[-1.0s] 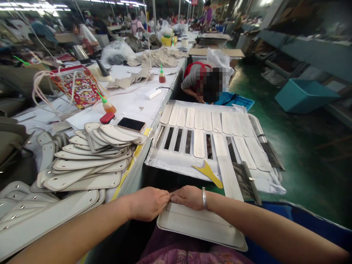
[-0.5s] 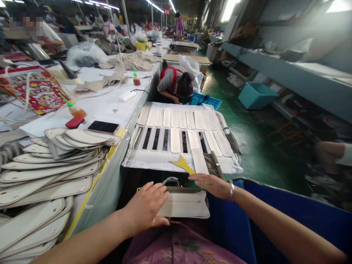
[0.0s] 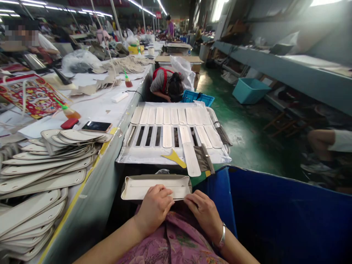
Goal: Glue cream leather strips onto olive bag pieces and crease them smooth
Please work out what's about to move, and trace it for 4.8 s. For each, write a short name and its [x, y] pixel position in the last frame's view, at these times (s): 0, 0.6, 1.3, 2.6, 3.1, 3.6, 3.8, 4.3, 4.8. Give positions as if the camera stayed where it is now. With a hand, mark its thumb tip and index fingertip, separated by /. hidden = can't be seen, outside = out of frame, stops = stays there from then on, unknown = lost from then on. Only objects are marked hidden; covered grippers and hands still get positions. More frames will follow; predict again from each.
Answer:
yellow plastic creasing tool: [175, 158] [175, 158] [175, 158] [175, 158] [173, 156] [198, 151] [212, 184] [195, 177] [193, 181]
left hand: [173, 200]/[173, 202] [174, 193]/[172, 192] [151, 194]/[150, 196] [144, 198]/[149, 172] [177, 195]/[176, 170] [182, 200]/[180, 173] [180, 201]/[181, 173] [179, 151]/[183, 164] [186, 165]/[181, 174]
right hand: [187, 198]/[184, 201] [187, 192]/[188, 185] [161, 207]/[159, 193] [183, 160]/[182, 152] [174, 158]/[176, 156] [198, 154]/[198, 155] [216, 184]/[216, 185] [192, 164]/[197, 173] [185, 166]/[191, 171]

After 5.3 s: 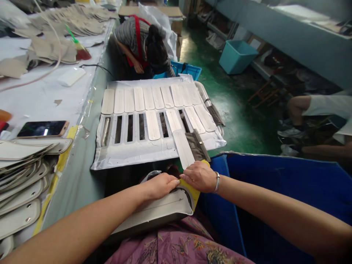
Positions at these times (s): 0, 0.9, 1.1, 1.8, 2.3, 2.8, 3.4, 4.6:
olive bag with cream bottom: [151, 211] [157, 213] [159, 210] [144, 212] [143, 213] [139, 208] [138, 205] [138, 210]
yellow plastic creasing tool: [193, 188] [199, 203] [208, 193] [205, 220] [197, 214] [195, 214] [192, 211] [231, 221]
left hand: [181, 182]/[178, 192] [190, 196]/[190, 185] [188, 188]/[188, 192] [183, 216]/[188, 179] [175, 214]/[191, 182] [175, 225]/[188, 182] [182, 229]/[181, 180] [179, 231]/[176, 182]
right hand: [181, 177]/[188, 179] [192, 188]/[198, 191] [203, 181]/[206, 189] [203, 216]/[208, 215] [195, 211]/[198, 213] [192, 211]/[195, 213] [192, 210]/[188, 208] [216, 216]/[210, 211]

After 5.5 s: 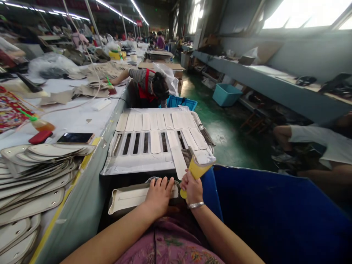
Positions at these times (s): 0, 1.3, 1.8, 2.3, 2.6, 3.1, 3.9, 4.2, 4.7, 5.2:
olive bag with cream bottom: [142, 197] [141, 198] [142, 197] [146, 195] [143, 194] [142, 194] [142, 195] [139, 188] [140, 194] [136, 197]
yellow plastic creasing tool: [195, 172] [193, 171] [190, 164] [158, 176] [141, 177] [114, 183] [119, 183] [122, 182] [132, 192] [143, 206]
left hand: [180, 206]/[173, 178] [176, 208]/[175, 183] [177, 206]/[175, 182] [96, 190]/[110, 181] [104, 190]/[115, 181] [92, 194]/[116, 190] [108, 199]/[118, 195] [107, 193]/[118, 188] [110, 188]/[118, 182] [105, 224]/[115, 185]
right hand: [190, 168]/[188, 170] [183, 169]/[186, 165] [181, 163]/[182, 160] [154, 177]/[159, 179] [133, 171]/[140, 171] [98, 184]/[110, 178] [103, 184]/[115, 180] [108, 183]/[118, 180] [121, 182]/[131, 183] [136, 206]/[142, 207]

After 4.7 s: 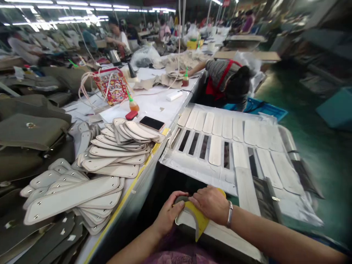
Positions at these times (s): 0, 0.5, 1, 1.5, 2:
olive bag with cream bottom: [217, 235] [207, 232] [214, 240] [216, 239] [224, 231]
yellow plastic creasing tool: [200, 217] outside [178, 263] [165, 249] [177, 242]
left hand: [182, 202]/[186, 195] [172, 241]/[181, 194] [172, 231]/[181, 199] [169, 198]/[183, 199] [180, 193]/[189, 197]
right hand: [191, 197]/[196, 202] outside/[224, 263] [177, 253]/[178, 249] [165, 241]/[162, 244] [176, 234]/[168, 241]

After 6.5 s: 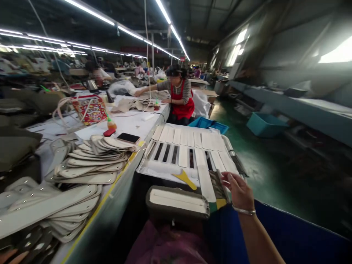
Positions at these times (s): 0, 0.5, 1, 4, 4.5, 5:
olive bag with cream bottom: [178, 203] [178, 203] [178, 203] [172, 182] [174, 196] [178, 202]

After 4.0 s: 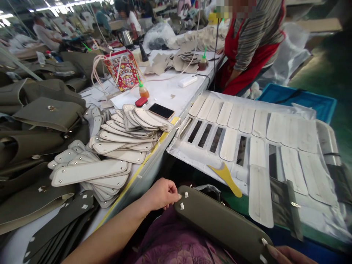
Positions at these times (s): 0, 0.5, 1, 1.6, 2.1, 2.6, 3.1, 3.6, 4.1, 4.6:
olive bag with cream bottom: [220, 208] [224, 246] [224, 243] [229, 245] [225, 245] [242, 260] [234, 248] [238, 253] [234, 249] [229, 254]
olive oval base panel with studs: [221, 224] [225, 228] [226, 228] [228, 229] [226, 229] [227, 230] [222, 226] [224, 228] [224, 229] [226, 231]
left hand: [181, 197]/[176, 198] [181, 201]/[193, 179] [182, 224]/[193, 190] [184, 221]/[194, 194] [182, 217]/[194, 193] outside/[236, 214] outside/[273, 244] outside/[278, 249] outside/[276, 246] [193, 201]/[185, 186]

